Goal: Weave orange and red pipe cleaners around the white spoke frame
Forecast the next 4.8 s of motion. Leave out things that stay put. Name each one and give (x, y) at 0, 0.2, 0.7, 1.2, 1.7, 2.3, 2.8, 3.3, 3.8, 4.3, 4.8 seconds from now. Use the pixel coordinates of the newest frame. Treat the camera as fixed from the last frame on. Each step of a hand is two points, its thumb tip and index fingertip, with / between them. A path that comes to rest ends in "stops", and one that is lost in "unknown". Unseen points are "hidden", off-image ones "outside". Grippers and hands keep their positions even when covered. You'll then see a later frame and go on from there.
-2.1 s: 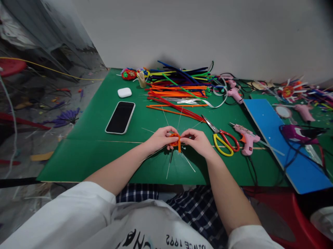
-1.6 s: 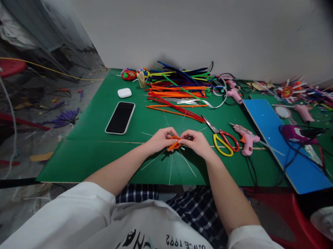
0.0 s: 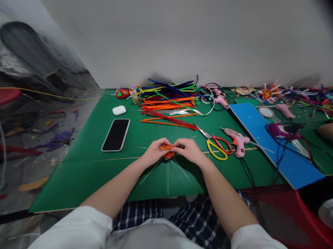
white spoke frame with orange pipe cleaner weave: (168, 151) (167, 152) (168, 150) (168, 150) (169, 151) (169, 152) (169, 152) (170, 151) (173, 142) (170, 148) (171, 148)
left hand: (175, 149)/(171, 148) (175, 149)/(171, 148) (173, 148)/(170, 146) (174, 148)/(170, 145) (174, 148)/(170, 146) (174, 149)/(171, 148) (174, 149)/(171, 148) (174, 148)/(173, 143) (174, 145)/(176, 140) (174, 146)/(173, 148) (176, 149)/(176, 150)
right hand: (171, 149)/(173, 150) (171, 149)/(172, 151) (170, 147)/(170, 147) (171, 146)/(172, 148) (172, 147)/(173, 148) (172, 150)/(175, 150) (174, 150)/(174, 150) (175, 148)/(175, 150) (178, 141)/(181, 143) (191, 139)/(187, 140) (182, 144)/(176, 137)

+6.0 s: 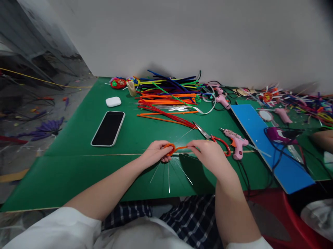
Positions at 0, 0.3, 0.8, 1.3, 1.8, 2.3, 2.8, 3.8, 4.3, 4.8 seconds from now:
white spoke frame with orange pipe cleaner weave: (169, 150) (168, 150) (167, 151) (165, 147) (166, 149) (164, 144) (163, 142) (166, 145) (162, 146) (164, 147)
left hand: (174, 147)/(173, 151) (174, 147)/(173, 151) (174, 151)/(172, 154) (170, 144)/(170, 149) (171, 148)/(172, 150) (169, 142)/(168, 144) (169, 140)/(168, 142) (165, 153)/(173, 140) (169, 144)/(168, 142) (170, 145)/(168, 143)
right hand: (190, 147)/(188, 148) (189, 148)/(187, 151) (185, 147)/(182, 150) (176, 147)/(171, 142) (177, 146)/(172, 146) (174, 147)/(171, 148) (170, 148)/(167, 148) (174, 143)/(172, 143) (170, 147)/(167, 146) (172, 146)/(168, 145)

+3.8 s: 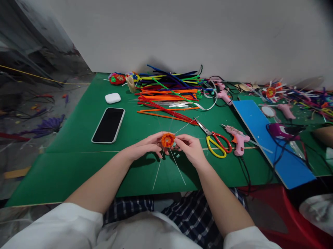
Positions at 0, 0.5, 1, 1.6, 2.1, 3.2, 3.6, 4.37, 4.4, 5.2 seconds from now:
white spoke frame with orange pipe cleaner weave: (167, 141) (163, 143) (165, 144) (163, 141) (161, 138) (163, 142) (163, 141) (164, 143) stops
left hand: (165, 150)/(174, 136) (169, 141)/(168, 139) (171, 141)/(169, 139) (169, 139)/(168, 136) (167, 135)/(166, 134) (169, 138)/(168, 136) (168, 138)/(167, 136) (169, 139)/(169, 138) stops
right hand: (174, 140)/(173, 140) (171, 144)/(168, 143) (173, 142)/(169, 142) (171, 143)/(169, 145) (172, 144)/(168, 141) (172, 143)/(169, 142) stops

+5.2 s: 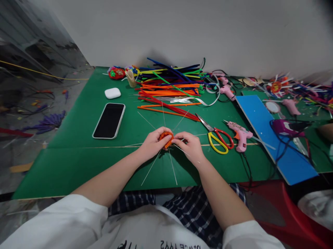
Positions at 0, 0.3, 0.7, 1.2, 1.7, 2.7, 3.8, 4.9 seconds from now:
right hand: (172, 140)/(172, 139) (171, 141)/(172, 139) (172, 139)/(172, 139) (172, 139)/(172, 139) (172, 140)/(172, 139) (211, 125)/(209, 121) (183, 138)/(182, 139) (178, 138)/(178, 141)

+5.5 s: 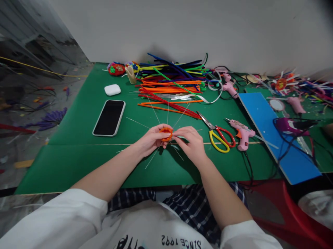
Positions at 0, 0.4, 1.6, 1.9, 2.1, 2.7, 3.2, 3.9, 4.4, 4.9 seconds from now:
left hand: (172, 135)/(172, 130) (172, 133)/(170, 127) (169, 128)/(168, 125) (170, 129)/(170, 126) (170, 130)/(171, 126) (171, 130)/(171, 127) (172, 134)/(173, 123) (173, 136)/(172, 132) (173, 134)/(170, 131) (173, 133)/(170, 131)

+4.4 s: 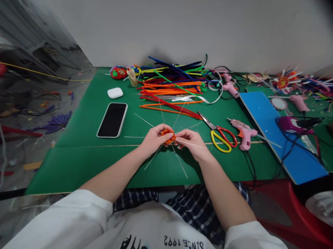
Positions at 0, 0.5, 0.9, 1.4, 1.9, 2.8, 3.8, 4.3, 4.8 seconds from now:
white spoke frame with orange pipe cleaner weave: (168, 137) (167, 137) (166, 134) (166, 135) (167, 137) (169, 141) (170, 140) (170, 139) (177, 141)
left hand: (175, 134)/(172, 132) (174, 133)/(171, 131) (173, 132)/(171, 130) (172, 132)/(173, 131) (171, 133)/(173, 132) (173, 138)/(176, 136) (174, 140)/(179, 133) (175, 140)/(179, 129) (167, 138)/(176, 127)
right hand: (176, 139)/(176, 138) (174, 140)/(175, 138) (173, 138)/(172, 135) (173, 138)/(171, 133) (174, 138)/(171, 137) (175, 140)/(175, 146) (175, 140)/(179, 150) (175, 139)/(180, 148) (184, 140)/(192, 146)

